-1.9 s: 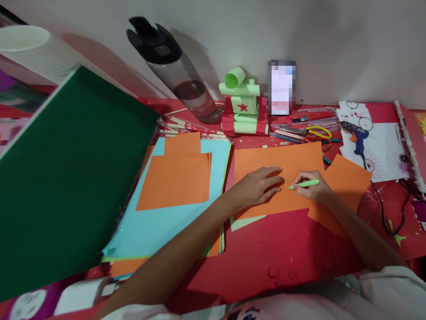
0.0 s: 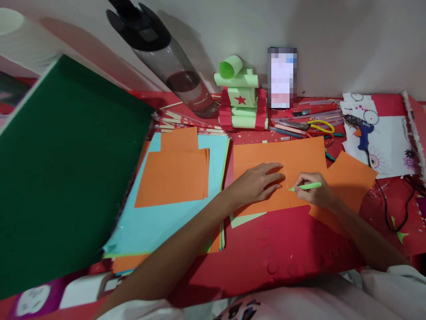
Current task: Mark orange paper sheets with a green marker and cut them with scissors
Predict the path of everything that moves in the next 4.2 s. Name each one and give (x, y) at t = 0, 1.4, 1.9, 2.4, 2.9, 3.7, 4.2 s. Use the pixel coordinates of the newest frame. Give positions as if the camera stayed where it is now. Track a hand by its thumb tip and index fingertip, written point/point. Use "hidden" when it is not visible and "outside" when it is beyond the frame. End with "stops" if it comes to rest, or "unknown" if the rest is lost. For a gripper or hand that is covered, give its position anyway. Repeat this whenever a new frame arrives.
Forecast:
green marker: (306, 187) (305, 189) (305, 189) (306, 190) (307, 192) (307, 195) (307, 197)
left hand: (280, 185)/(283, 180) (283, 190)/(285, 175) stops
right hand: (295, 190)/(298, 191) (295, 190)/(297, 191) (296, 192)/(298, 193) (296, 195)/(299, 195) (297, 196)/(299, 197) (296, 199)/(298, 199) (296, 201)/(299, 202)

